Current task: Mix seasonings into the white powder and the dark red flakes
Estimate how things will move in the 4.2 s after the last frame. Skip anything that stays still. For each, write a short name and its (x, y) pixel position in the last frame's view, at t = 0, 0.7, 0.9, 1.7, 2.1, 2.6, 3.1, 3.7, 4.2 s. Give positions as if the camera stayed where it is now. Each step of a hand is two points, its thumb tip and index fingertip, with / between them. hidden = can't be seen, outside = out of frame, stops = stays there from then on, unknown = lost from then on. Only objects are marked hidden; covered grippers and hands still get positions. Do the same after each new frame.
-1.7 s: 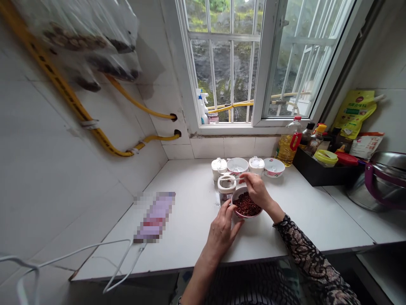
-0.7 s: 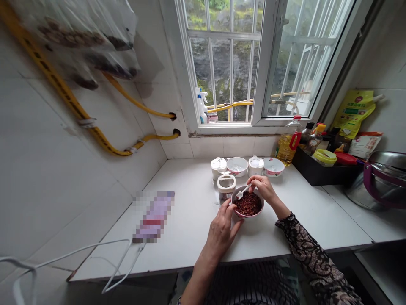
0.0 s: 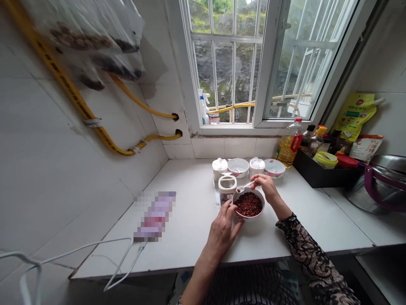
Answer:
small white plastic spoon: (245, 187) (245, 185) (249, 191) (244, 193) (243, 196) (245, 187) (236, 180) (243, 195) (244, 195)
right hand: (254, 180)/(250, 181) (253, 179)/(249, 182) (250, 184)/(247, 188) (253, 186)/(248, 187) (251, 187)/(247, 189) (253, 180)/(250, 180) (247, 179)/(242, 181) (250, 187)/(246, 189) (251, 186)/(247, 188)

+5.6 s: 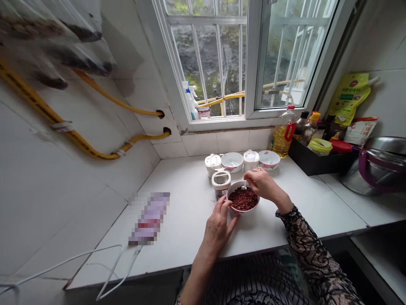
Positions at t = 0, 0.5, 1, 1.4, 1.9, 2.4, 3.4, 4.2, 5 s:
small white plastic spoon: (246, 185) (241, 189) (242, 186) (240, 181) (233, 174) (237, 190) (240, 187) (239, 189) (232, 172)
right hand: (248, 178)/(244, 182) (247, 179)/(243, 182) (249, 177)/(247, 177) (248, 172)/(246, 173) (242, 171)/(238, 173) (242, 181)/(239, 183) (247, 178)/(243, 179) (245, 179)/(243, 180) (242, 167)/(239, 168)

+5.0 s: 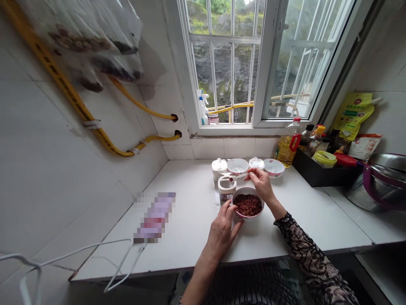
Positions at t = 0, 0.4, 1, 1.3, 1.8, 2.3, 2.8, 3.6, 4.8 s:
small white plastic spoon: (238, 177) (245, 183) (245, 192) (245, 193) (244, 185) (242, 180) (243, 196) (245, 192) (244, 192)
right hand: (248, 174)/(245, 174) (254, 177)/(249, 179) (253, 184)/(249, 184) (253, 184)/(249, 186) (253, 178)/(250, 179) (251, 178)/(246, 179) (249, 188)/(244, 189) (254, 183)/(250, 184) (249, 185)/(245, 188)

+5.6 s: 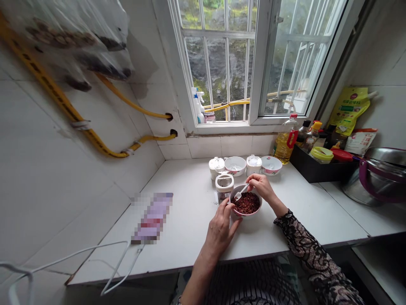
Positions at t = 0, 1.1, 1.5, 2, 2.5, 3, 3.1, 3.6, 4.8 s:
small white plastic spoon: (242, 191) (244, 184) (242, 191) (244, 191) (235, 174) (245, 187) (243, 191) (243, 189) (239, 177)
right hand: (250, 183)/(246, 184) (251, 177)/(247, 179) (248, 183)/(244, 185) (251, 182)/(247, 183) (246, 172)/(243, 173) (250, 179)/(247, 181) (248, 183)/(244, 185) (251, 182)/(247, 182) (249, 172)/(247, 173)

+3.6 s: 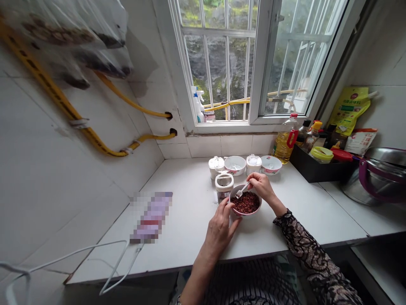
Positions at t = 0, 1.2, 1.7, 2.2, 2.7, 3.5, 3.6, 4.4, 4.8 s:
small white plastic spoon: (243, 189) (239, 177) (240, 180) (244, 194) (243, 191) (246, 188) (245, 186) (246, 186) (242, 190)
right hand: (251, 181)/(247, 182) (249, 172)/(247, 172) (249, 175)/(245, 176) (249, 185)/(245, 189) (249, 184)/(244, 186) (253, 180)/(250, 180) (253, 177)/(250, 178) (251, 179)/(247, 182) (250, 183)/(246, 184)

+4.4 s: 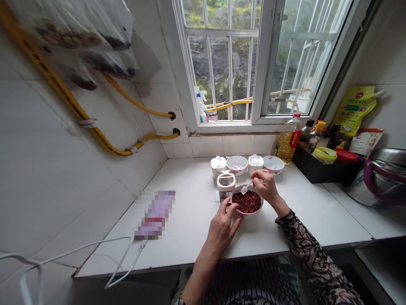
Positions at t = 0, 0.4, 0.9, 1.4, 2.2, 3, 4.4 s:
small white plastic spoon: (247, 186) (244, 190) (245, 189) (247, 189) (232, 181) (245, 189) (236, 178)
right hand: (253, 179)/(249, 182) (252, 183)/(247, 184) (254, 180)/(251, 181) (254, 180)/(251, 181) (240, 178)/(236, 182) (253, 181)/(249, 182) (245, 176)/(240, 178)

